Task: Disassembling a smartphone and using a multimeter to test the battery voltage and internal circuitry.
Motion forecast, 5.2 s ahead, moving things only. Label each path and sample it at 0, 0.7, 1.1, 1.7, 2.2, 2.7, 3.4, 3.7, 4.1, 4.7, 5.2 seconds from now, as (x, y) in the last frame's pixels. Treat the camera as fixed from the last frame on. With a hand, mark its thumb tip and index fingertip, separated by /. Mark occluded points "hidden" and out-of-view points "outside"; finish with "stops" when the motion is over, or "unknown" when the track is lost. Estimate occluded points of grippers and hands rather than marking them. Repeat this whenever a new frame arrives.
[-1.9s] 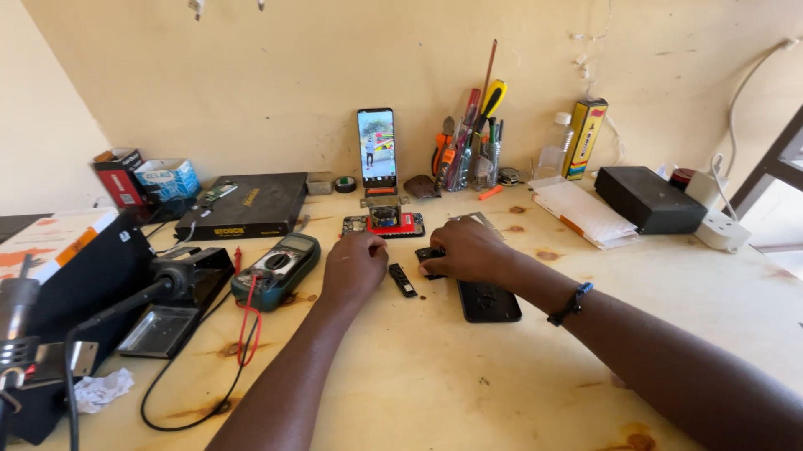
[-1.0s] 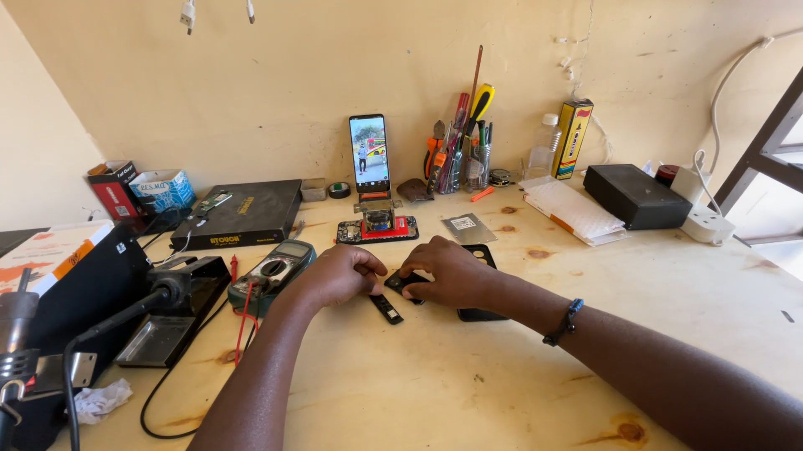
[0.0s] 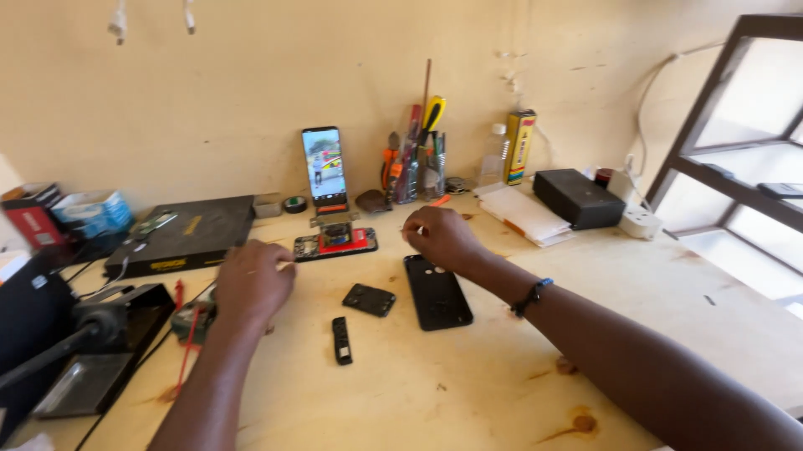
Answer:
small metal transformer block: (335, 231) (335, 231) (335, 231) (335, 231) (335, 231) (335, 231) (330, 234) (327, 233) (385, 189) (461, 210) (461, 211)
left hand: (298, 267)/(291, 262) (269, 279)/(272, 260) (291, 278)/(298, 268) (295, 280)/(304, 273) (302, 276)/(314, 272) (285, 267)/(294, 262) (285, 273)/(289, 264) (286, 273)/(290, 264) (282, 271)/(289, 263) (284, 268)/(292, 262) (278, 273)/(283, 262)
right hand: (407, 233)/(405, 232) (451, 233)/(424, 234) (440, 234)/(433, 241) (420, 237)/(420, 227) (424, 240)/(424, 231) (375, 238)/(373, 206) (337, 251)/(317, 218) (335, 249)/(315, 219) (386, 209)/(379, 182) (458, 226)/(454, 201) (342, 260)/(330, 227)

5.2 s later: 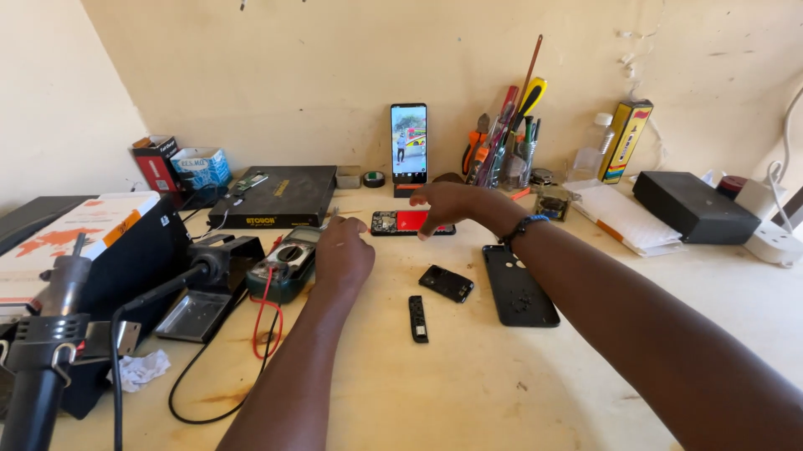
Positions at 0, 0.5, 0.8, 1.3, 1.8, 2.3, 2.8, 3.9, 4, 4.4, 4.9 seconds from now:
opened smartphone with red battery: (412, 222) (413, 224) (415, 222) (418, 219) (413, 187) (433, 209) (433, 210) (415, 212) stops
left hand: (357, 242)/(362, 232) (363, 242)/(368, 232) (363, 241)/(369, 231) (390, 242)/(399, 232) (418, 210)/(408, 207) (414, 212)/(415, 220) (422, 206)/(421, 211) (409, 206)/(403, 197) (413, 209)/(406, 199) (417, 212)/(407, 198) (410, 208)/(406, 194)
right hand: (420, 238)/(410, 204) (415, 238)/(408, 206) (418, 237)/(412, 209) (419, 232)/(418, 206) (425, 188)/(407, 173) (446, 190)/(431, 192) (447, 190)/(428, 191) (438, 244)/(417, 206) (433, 235)/(418, 205) (428, 219)/(419, 206) (429, 209)/(419, 204)

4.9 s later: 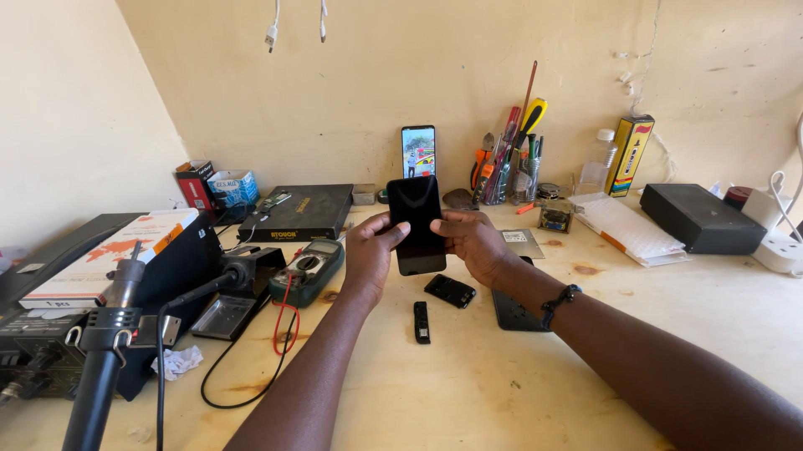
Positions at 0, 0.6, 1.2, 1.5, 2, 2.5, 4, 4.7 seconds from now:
left hand: (411, 223)/(408, 210) (415, 229)/(410, 212) (413, 232)/(410, 215) (412, 220)/(404, 195) (407, 204)/(405, 192) (414, 208)/(410, 195) (423, 211)/(418, 195) (427, 220)/(419, 199)
right hand: (427, 223)/(419, 219) (430, 223)/(420, 218) (432, 226)/(423, 216) (429, 230)/(418, 218) (425, 230)/(414, 221) (423, 228)/(418, 215) (439, 200)/(437, 198) (445, 198)/(441, 193)

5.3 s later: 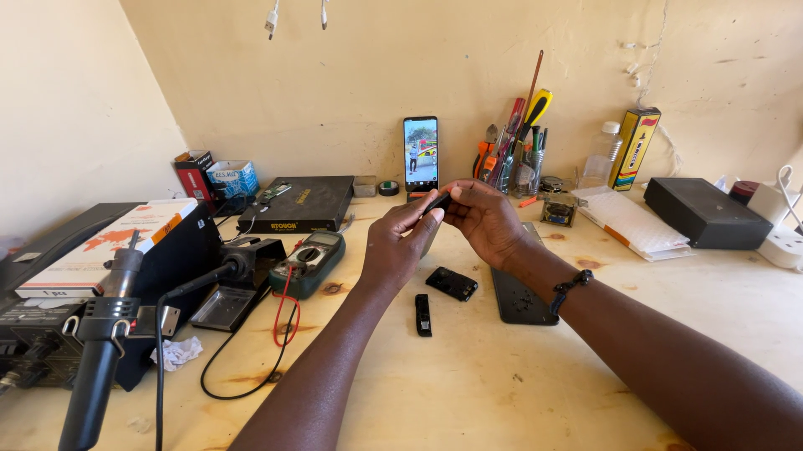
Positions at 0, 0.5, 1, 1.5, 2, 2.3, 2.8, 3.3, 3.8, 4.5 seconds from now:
opened smartphone with red battery: (430, 219) (431, 216) (419, 229) (399, 229) (396, 228) (396, 229) (392, 242) (390, 240) (397, 236) (430, 255)
black rectangular motherboard cover: (452, 283) (452, 283) (452, 283) (452, 283) (452, 283) (452, 283) (452, 283) (451, 284) (462, 254) (433, 193)
left hand: (440, 211)/(432, 183) (439, 217)/(435, 186) (420, 209)/(416, 194) (378, 204)/(374, 208) (377, 202)/(367, 211) (375, 204)/(369, 210) (397, 185)/(397, 215) (369, 201)/(388, 215) (406, 211)/(413, 204) (453, 243)/(451, 214)
right hand: (453, 190)/(443, 187) (454, 191)/(444, 188) (439, 205)/(431, 195) (427, 235)/(419, 224) (432, 231)/(419, 222) (431, 232)/(417, 222) (402, 258)/(389, 226) (445, 281)/(446, 265) (469, 268)/(466, 247) (439, 212)/(427, 172)

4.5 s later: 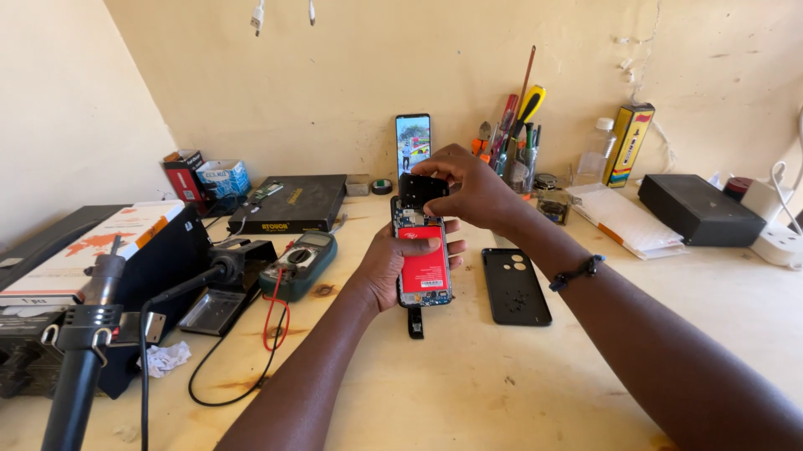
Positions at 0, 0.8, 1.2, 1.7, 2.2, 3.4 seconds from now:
opened smartphone with red battery: (422, 254) (419, 252) (421, 250) (421, 249) (419, 248) (409, 238)
black rectangular motherboard cover: (423, 192) (418, 199) (416, 208) (415, 205) (420, 210) (405, 198)
left hand: (444, 242)/(442, 212) (439, 243)/(437, 212) (439, 246)/(437, 214) (437, 230)/(438, 208) (442, 222)/(443, 212) (416, 200)/(433, 197)
right hand: (430, 211)/(417, 171) (427, 217)/(408, 176) (422, 223)/(402, 184) (419, 219)/(404, 184) (410, 211)/(406, 195) (432, 190)/(432, 179)

